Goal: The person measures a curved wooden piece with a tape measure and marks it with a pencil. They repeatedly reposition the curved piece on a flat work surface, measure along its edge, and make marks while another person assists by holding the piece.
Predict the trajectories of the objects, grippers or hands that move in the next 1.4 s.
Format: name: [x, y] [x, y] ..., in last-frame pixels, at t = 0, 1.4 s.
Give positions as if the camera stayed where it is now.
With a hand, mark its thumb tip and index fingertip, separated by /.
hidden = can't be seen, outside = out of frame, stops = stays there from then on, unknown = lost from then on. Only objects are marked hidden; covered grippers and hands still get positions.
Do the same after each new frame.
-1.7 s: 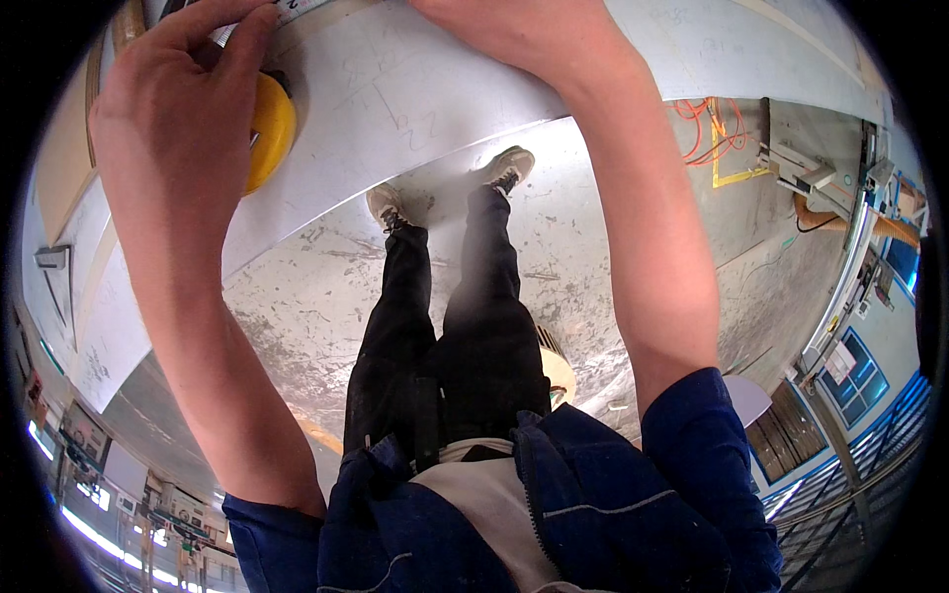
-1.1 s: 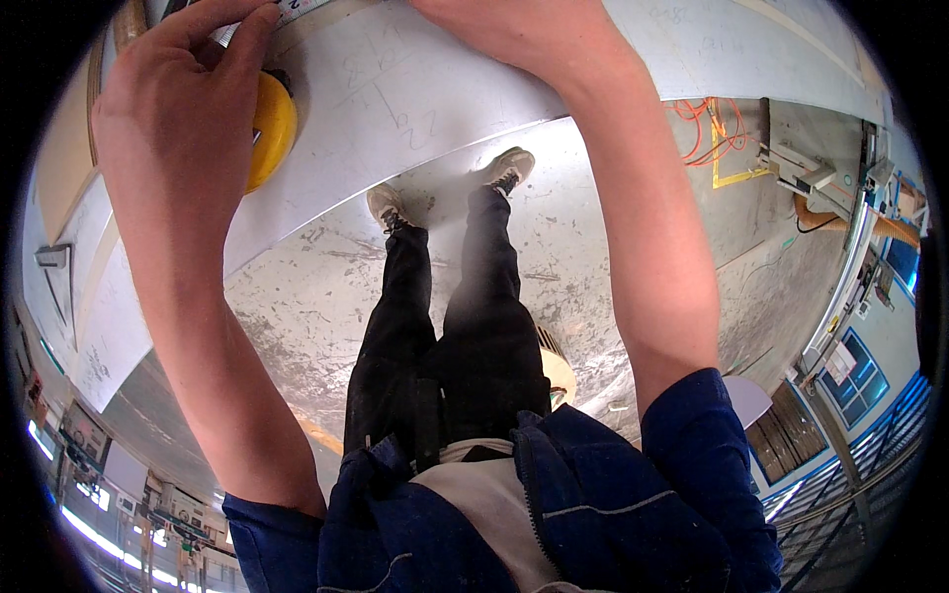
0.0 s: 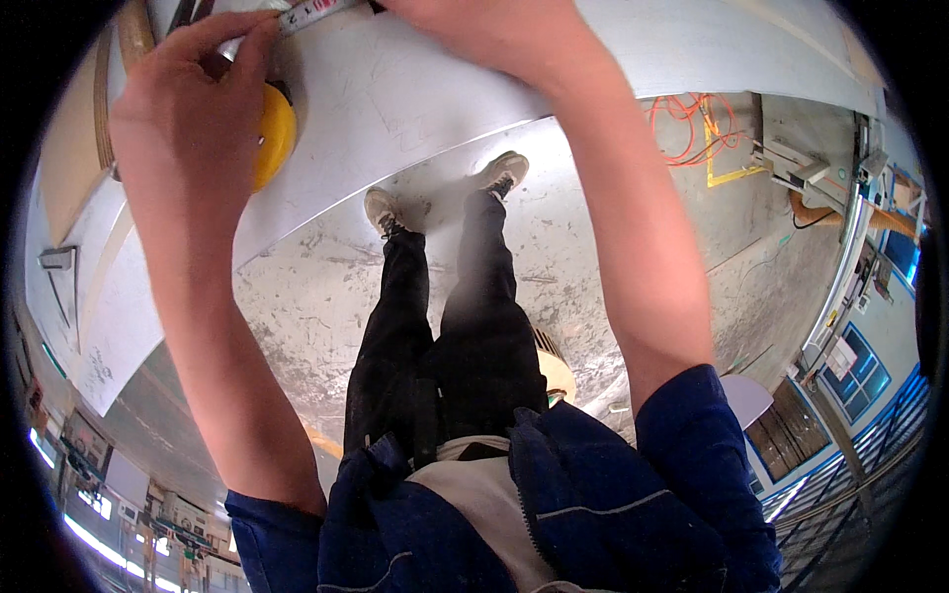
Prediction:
yellow tape measure: [273, 133] [506, 338]
left hand: [259, 33]/[249, 22] [472, 249]/[466, 265]
right hand: outside [787, 198]/[776, 216]

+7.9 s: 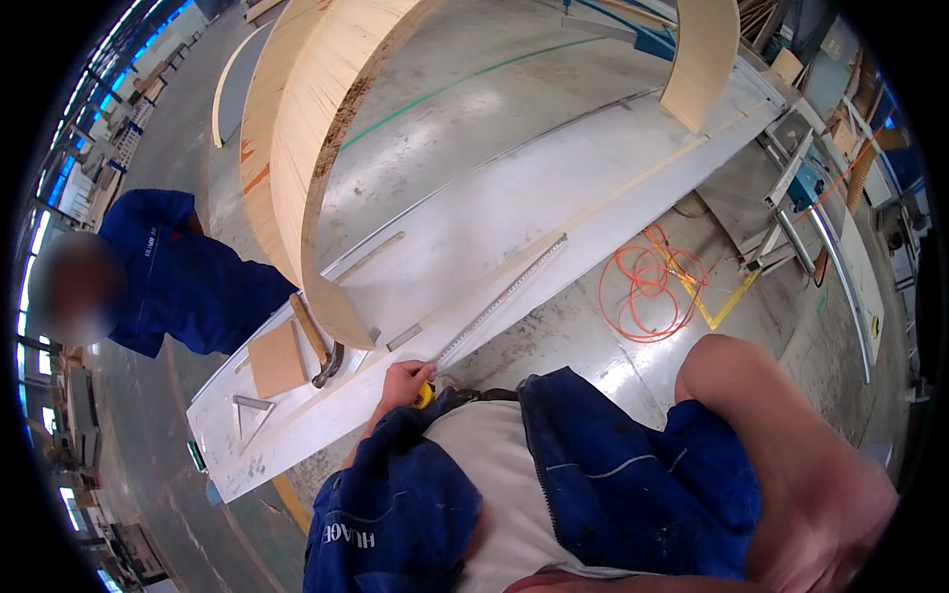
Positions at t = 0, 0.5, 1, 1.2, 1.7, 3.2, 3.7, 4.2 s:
yellow tape measure: [424, 394] [424, 396] [425, 394] [425, 395] [469, 382] [434, 356] stops
left hand: [432, 367]/[431, 375] [431, 369]/[431, 378] [432, 368]/[430, 375] [432, 361]/[436, 368] [484, 353]/[482, 359] [449, 329]/[450, 338] [441, 323]/[441, 334] [441, 327]/[443, 335]

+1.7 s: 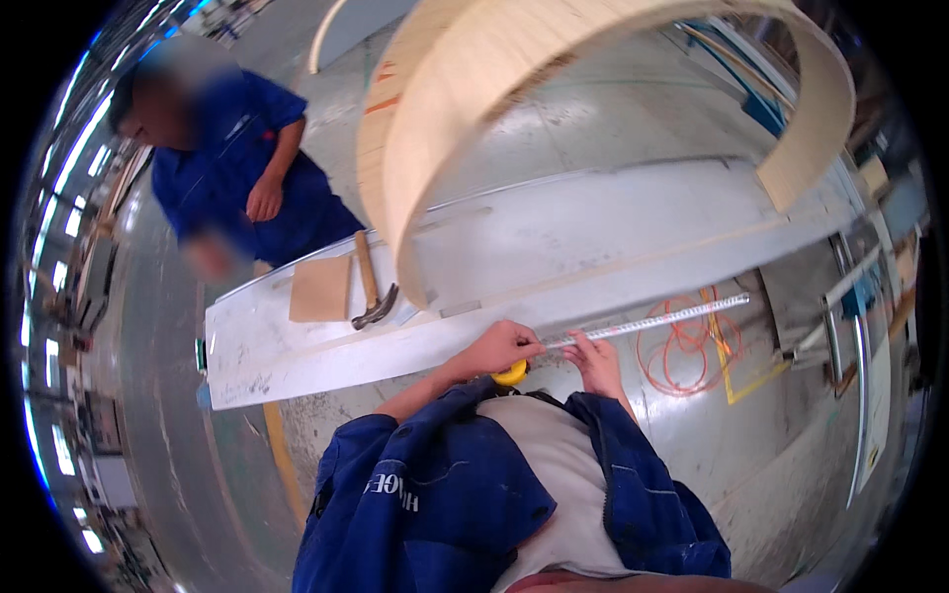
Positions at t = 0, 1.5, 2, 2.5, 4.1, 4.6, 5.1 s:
yellow tape measure: [512, 372] [484, 336] [483, 333] [480, 332] [486, 337] [450, 351] [443, 354]
left hand: [539, 350]/[533, 355] [507, 316]/[504, 324] [501, 307]/[497, 317] [499, 311]/[498, 319] [503, 315]/[496, 312] [462, 330]/[455, 328] [452, 334]/[445, 334]
right hand: [585, 335]/[575, 332] [576, 456]/[581, 454] [600, 421]/[596, 423] [589, 448]/[590, 449] [631, 401]/[627, 404] [587, 359]/[584, 349] [533, 395]/[532, 383]

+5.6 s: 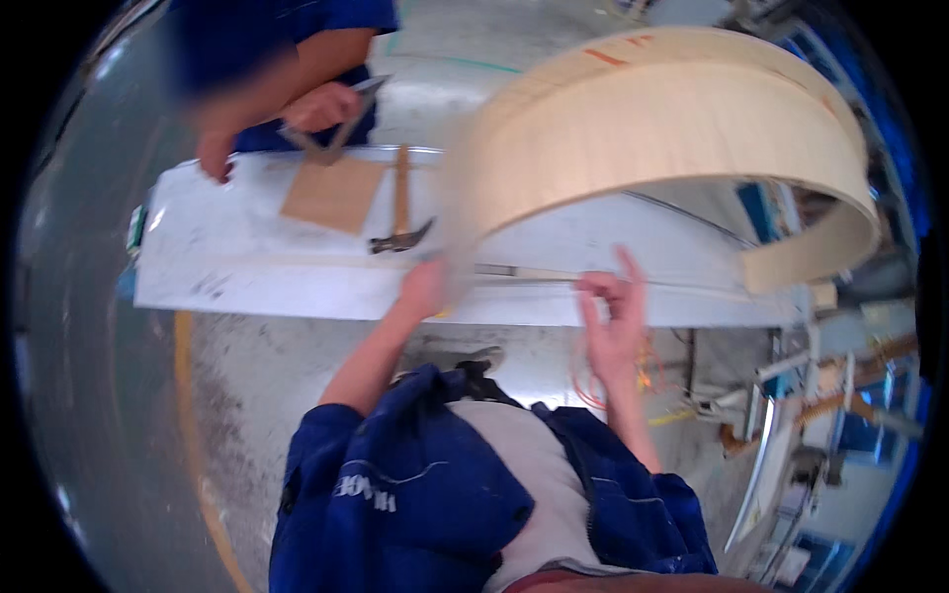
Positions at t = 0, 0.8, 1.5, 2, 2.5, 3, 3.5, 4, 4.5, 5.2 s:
right hand: [582, 293]/[615, 249] [578, 322]/[679, 205] [537, 295]/[538, 286] [535, 306]/[537, 264] [511, 394]/[638, 257] [509, 354]/[493, 330] [524, 376]/[532, 319] [503, 319]/[509, 313] [500, 340]/[507, 333] [508, 345]/[510, 338]

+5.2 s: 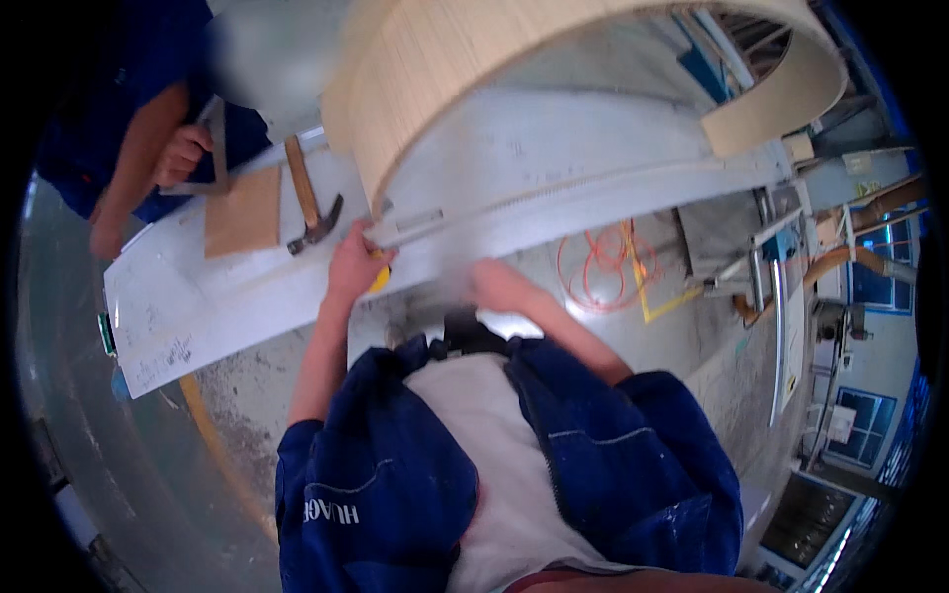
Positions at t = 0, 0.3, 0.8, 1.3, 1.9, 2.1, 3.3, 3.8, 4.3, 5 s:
yellow tape measure: [380, 277] [373, 268] [353, 261] [354, 253] [351, 248] [351, 244] [350, 248] [347, 258] [346, 257] [353, 265]
curved wooden arch: [497, 22] [497, 22] [497, 22] [497, 22] [371, 170] [368, 148] outside outside outside outside
left hand: [396, 254]/[372, 229] [388, 246]/[373, 232] [361, 242]/[351, 242] [363, 235]/[353, 237] [362, 238]/[355, 240] [361, 239]/[351, 240] [361, 242]/[351, 240] [355, 240]/[348, 229] [356, 236]/[354, 222] [358, 236]/[357, 231]
right hand: [462, 291]/[463, 283] [461, 257]/[461, 250] [434, 212]/[430, 198] [458, 231]/[453, 214] [346, 200]/[362, 144] [352, 199]/[359, 152] [478, 164]/[507, 107] [490, 249]/[498, 221] [468, 236]/[478, 200] [351, 205]/[362, 146]

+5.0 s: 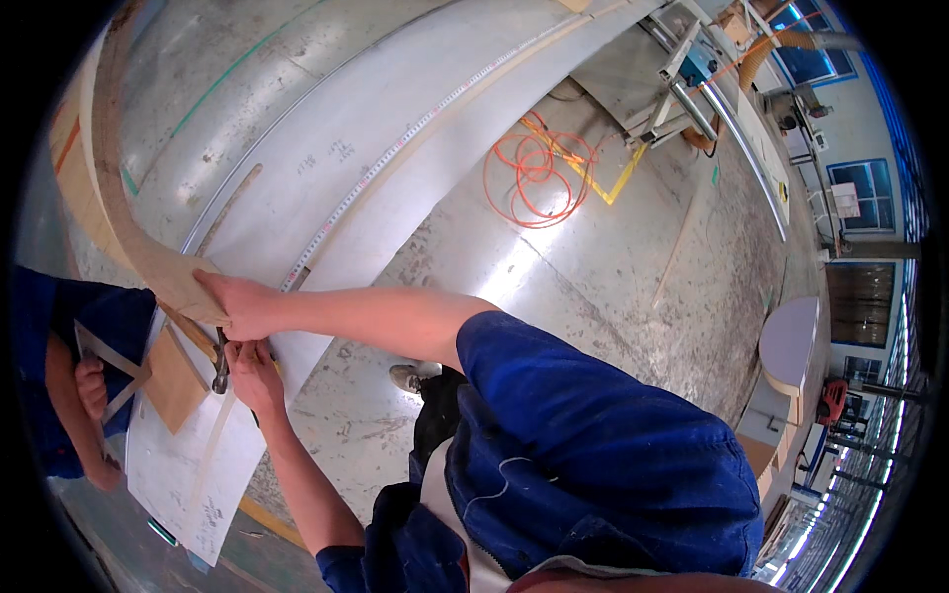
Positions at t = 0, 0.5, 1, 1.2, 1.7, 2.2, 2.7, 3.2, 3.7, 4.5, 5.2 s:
yellow tape measure: [271, 368] [268, 366] [291, 361] [300, 358] [394, 397] [385, 430] [436, 357] [432, 411] [431, 446] [324, 372] [291, 439]
left hand: [257, 342]/[254, 337] [258, 341]/[255, 337] [261, 362]/[261, 360] [290, 333]/[291, 325] [405, 373]/[412, 369] [395, 412]/[400, 412] [443, 348]/[444, 343] [395, 406]/[398, 403] [415, 437]/[414, 429] [288, 375]/[305, 368] [256, 431]/[279, 428]
right hand: [228, 326]/[199, 271] [228, 328]/[196, 270] [234, 371]/[206, 315] [318, 307]/[293, 276] [538, 304]/[532, 295] [537, 327]/[533, 318] [571, 304]/[569, 300] [533, 173]/[525, 175] [553, 69]/[536, 73] [542, 77]/[530, 83] [506, 105]/[497, 117]

